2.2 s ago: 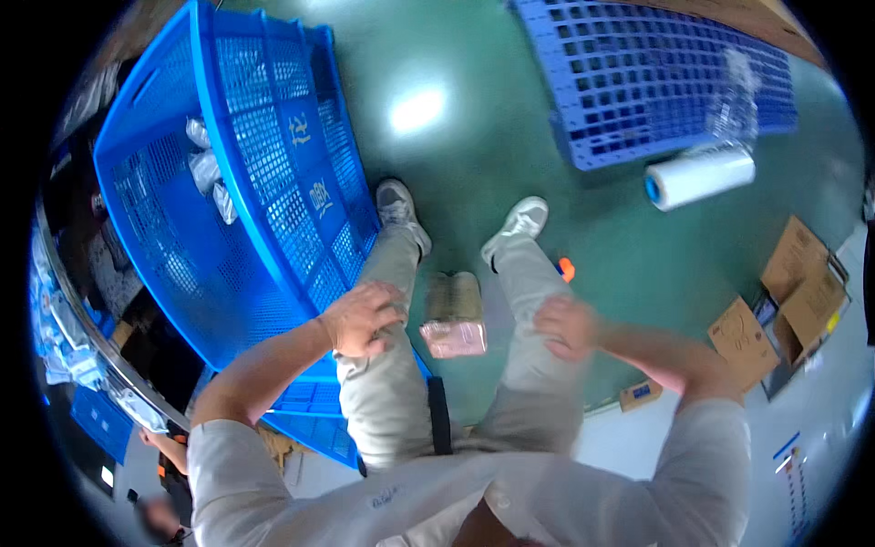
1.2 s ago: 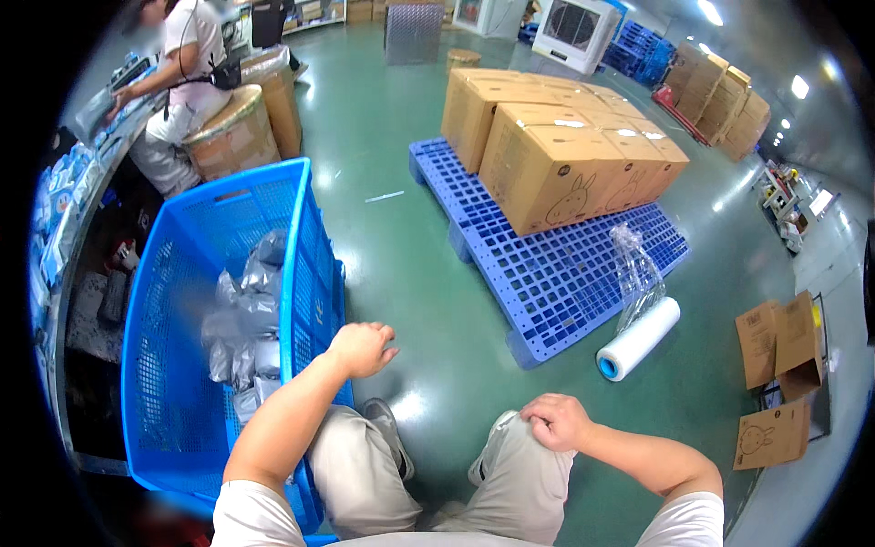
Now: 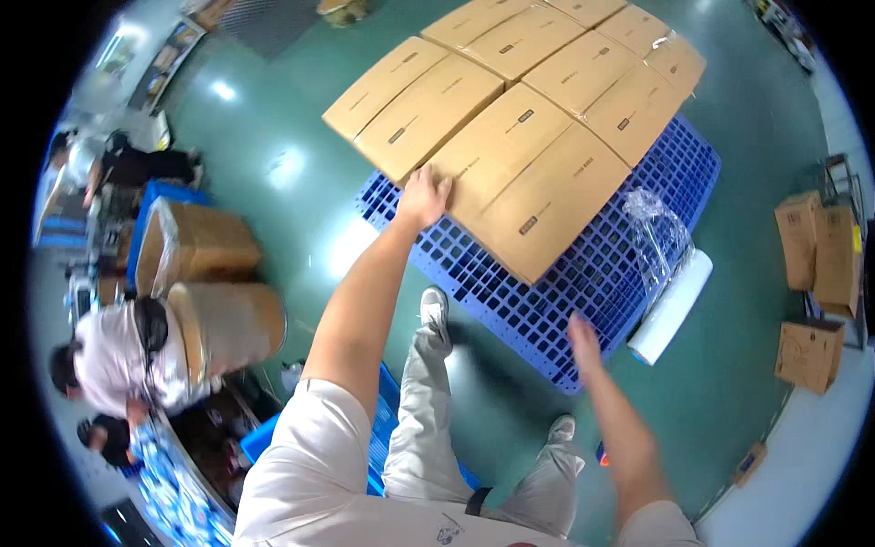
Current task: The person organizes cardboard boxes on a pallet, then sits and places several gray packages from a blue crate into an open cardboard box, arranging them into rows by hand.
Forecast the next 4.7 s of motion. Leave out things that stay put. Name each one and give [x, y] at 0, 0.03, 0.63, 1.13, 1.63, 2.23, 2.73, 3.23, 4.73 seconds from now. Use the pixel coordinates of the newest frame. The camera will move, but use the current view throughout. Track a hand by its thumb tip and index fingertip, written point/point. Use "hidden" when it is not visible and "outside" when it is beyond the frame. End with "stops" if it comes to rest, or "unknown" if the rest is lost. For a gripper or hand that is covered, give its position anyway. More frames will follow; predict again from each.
sealed cardboard box with rabbit print: [526, 181] [527, 180] [515, 206] [495, 240] stops
sealed cardboard box with rabbit print: [413, 107] [413, 107] [413, 107] [413, 107] [421, 113] [381, 154] [379, 152] [387, 153] [390, 142]
left hand: [450, 186]/[432, 176] [455, 175]/[437, 167] [452, 195]/[427, 192] [386, 182]/[372, 179] [375, 96]/[359, 109] [337, 146]/[322, 157] [332, 153]/[322, 157] [338, 146]/[330, 152] [566, 90]/[539, 80]
right hand: [574, 322]/[567, 329] [581, 302]/[571, 309] [549, 268]/[548, 273] [553, 240]/[572, 240] [490, 86]/[518, 93] [455, 134]/[484, 136] [452, 138]/[485, 137] [478, 150]/[499, 146] [646, 145]/[656, 168]

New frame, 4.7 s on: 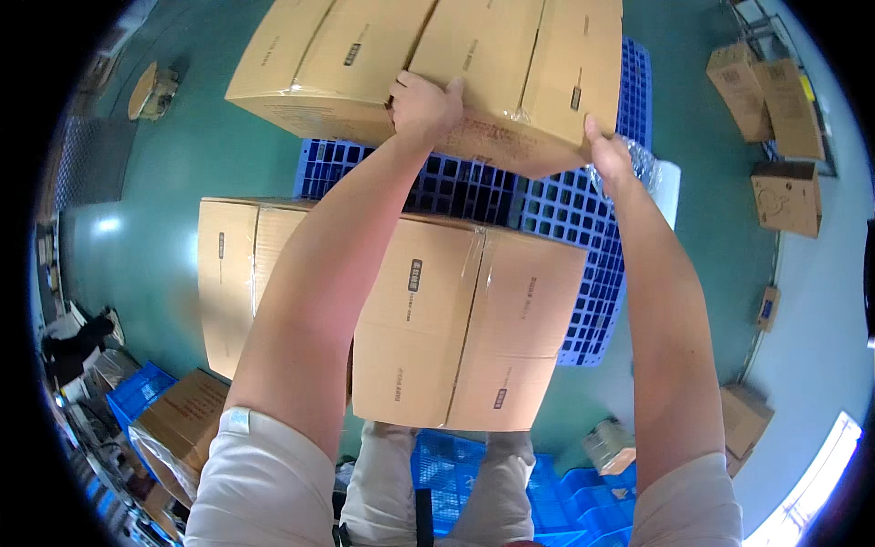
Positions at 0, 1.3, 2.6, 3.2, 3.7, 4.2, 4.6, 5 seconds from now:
sealed cardboard box with rabbit print: [517, 75] [506, 106] stops
sealed cardboard box with rabbit print: [332, 62] [346, 71] [294, 81] stops
left hand: [447, 84]/[399, 84] [281, 85]/[238, 89] [401, 369]/[402, 359] [534, 495]/[513, 501] [581, 531]/[578, 529] [604, 519]/[601, 524] [595, 514]/[593, 515] [606, 499]/[603, 498]
right hand: [581, 114]/[595, 129] [365, 90]/[398, 100] [479, 441]/[483, 438] [637, 467]/[641, 458] [655, 485]/[664, 468] [655, 465]/[659, 452] [646, 453]/[641, 456] [639, 464]/[638, 458]

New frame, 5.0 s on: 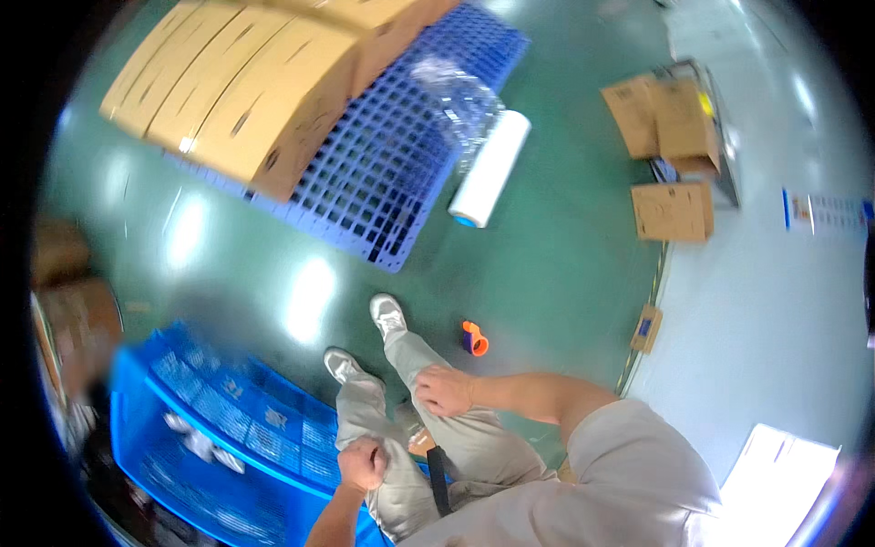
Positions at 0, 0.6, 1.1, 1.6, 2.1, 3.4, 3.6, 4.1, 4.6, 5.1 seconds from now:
yellow tape roll: [706, 104] [706, 104] [706, 104] [706, 104] [701, 102] [728, 127] stops
open cardboard box with rabbit print: [673, 212] [673, 212] [673, 212] [673, 212] [673, 212] [665, 206] [656, 194] [619, 113] [589, 37] [583, 26]
left hand: [379, 454]/[376, 453] [446, 323]/[420, 322] [648, 189]/[637, 187] [655, 107]/[644, 97] [699, 111]/[701, 104] [665, 56]/[655, 51] [656, 48]/[648, 43] [673, 52]/[668, 51] [679, 47]/[675, 46] [694, 79]/[691, 80]
right hand: [429, 403]/[427, 394] [575, 406]/[569, 412] [677, 253]/[669, 257] [677, 237]/[670, 244] [685, 225]/[681, 228] [686, 173]/[683, 176] [680, 162]/[677, 167] [648, 91]/[642, 90] [628, 31]/[620, 27] [629, 17]/[623, 13]

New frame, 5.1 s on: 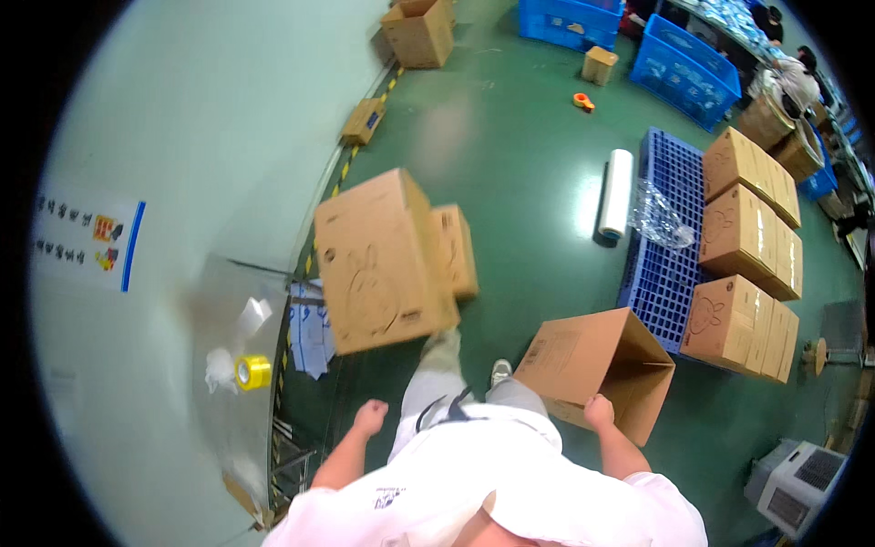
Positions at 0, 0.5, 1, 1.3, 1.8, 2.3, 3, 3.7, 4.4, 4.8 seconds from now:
open cardboard box with rabbit print: [599, 372] [588, 360] [569, 300] [564, 241] [574, 215] [558, 157] [599, 59] [685, 70] [686, 42] [681, 82]
open cardboard box with rabbit print: [386, 263] [386, 263] [386, 263] [386, 263] [386, 263] [386, 263] [386, 263] [547, 95] [507, 121] [524, 97]
left hand: [387, 407]/[384, 407] [379, 297]/[376, 308] [414, 213]/[411, 220] [408, 201]/[404, 207] [381, 176]/[378, 184] [392, 152]/[388, 159] [452, 86]/[450, 91] [576, 96]/[569, 91] [538, 91]/[531, 92] [579, 62]/[573, 66]
right hand: [590, 400]/[593, 405] [577, 374]/[580, 382] [577, 301]/[570, 310] [578, 248]/[572, 256] [573, 185]/[573, 195] [526, 87]/[529, 95] [625, 15]/[620, 24] [713, 19]/[715, 25] [703, 21]/[703, 21] [687, 81]/[689, 84]

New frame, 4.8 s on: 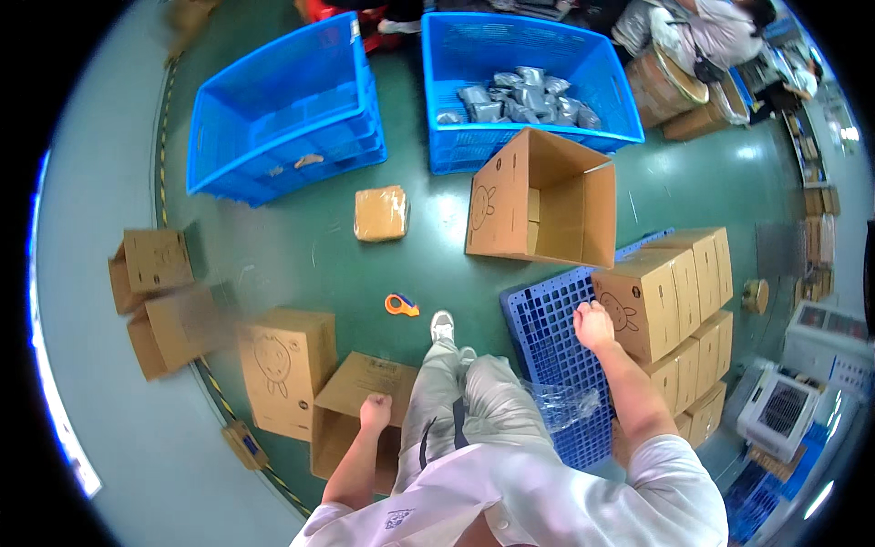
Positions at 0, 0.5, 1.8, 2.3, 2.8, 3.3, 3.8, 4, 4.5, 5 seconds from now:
open cardboard box with rabbit print: [543, 200] [543, 200] [543, 200] [543, 200] [543, 200] [562, 220] [580, 231] [567, 225] [556, 210] [550, 213]
open cardboard box with rabbit print: [358, 417] hidden [389, 414] stops
left hand: [390, 398]/[386, 403] [443, 268]/[434, 271] [434, 161]/[439, 152] [481, 162]/[486, 161] [517, 187]/[538, 194] [487, 208]/[506, 214] [513, 220]/[528, 221] [508, 204]/[512, 206] [535, 189]/[557, 165] [553, 173]/[575, 150]
right hand: [580, 312]/[584, 312] [562, 296]/[561, 312] [423, 287]/[409, 304] [462, 293]/[466, 294] [514, 255]/[536, 247] [504, 268]/[514, 260] [525, 261]/[536, 262] [501, 244]/[510, 248] [491, 248]/[496, 249] [488, 258]/[491, 261]

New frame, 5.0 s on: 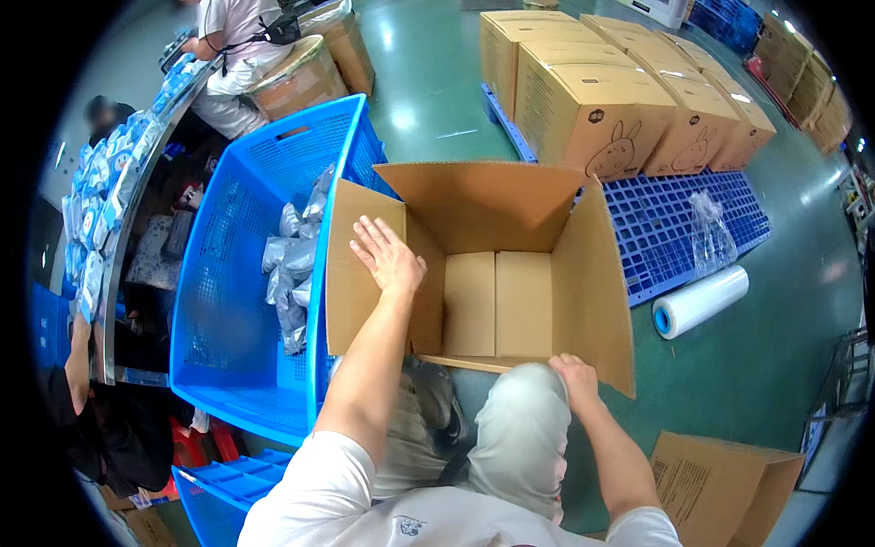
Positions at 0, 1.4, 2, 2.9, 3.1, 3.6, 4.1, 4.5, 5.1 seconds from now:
open cardboard box with rabbit print: [485, 271] [478, 262] [459, 263] [472, 268] stops
gray plastic package: hidden hidden hidden [340, 287] [293, 252] [432, 255] [527, 277] [505, 294] [514, 253]
gray plastic package: hidden hidden hidden [284, 264] [284, 264] [284, 264] [301, 259] [226, 239] [484, 256]
left hand: [416, 259]/[376, 220] [382, 268]/[367, 237] [378, 258]/[368, 238] [353, 296]/[319, 293] [295, 262]/[264, 250] [325, 236]/[316, 233] [326, 274]/[317, 258] [208, 234]/[212, 231] [489, 268]/[468, 259]
right hand: [552, 375]/[556, 372] [538, 274]/[565, 226] [538, 289]/[549, 279] [420, 330]/[427, 313] [390, 305]/[393, 269] [444, 243]/[438, 238] [531, 262]/[536, 263] [495, 288]/[516, 277] [500, 268]/[525, 248]

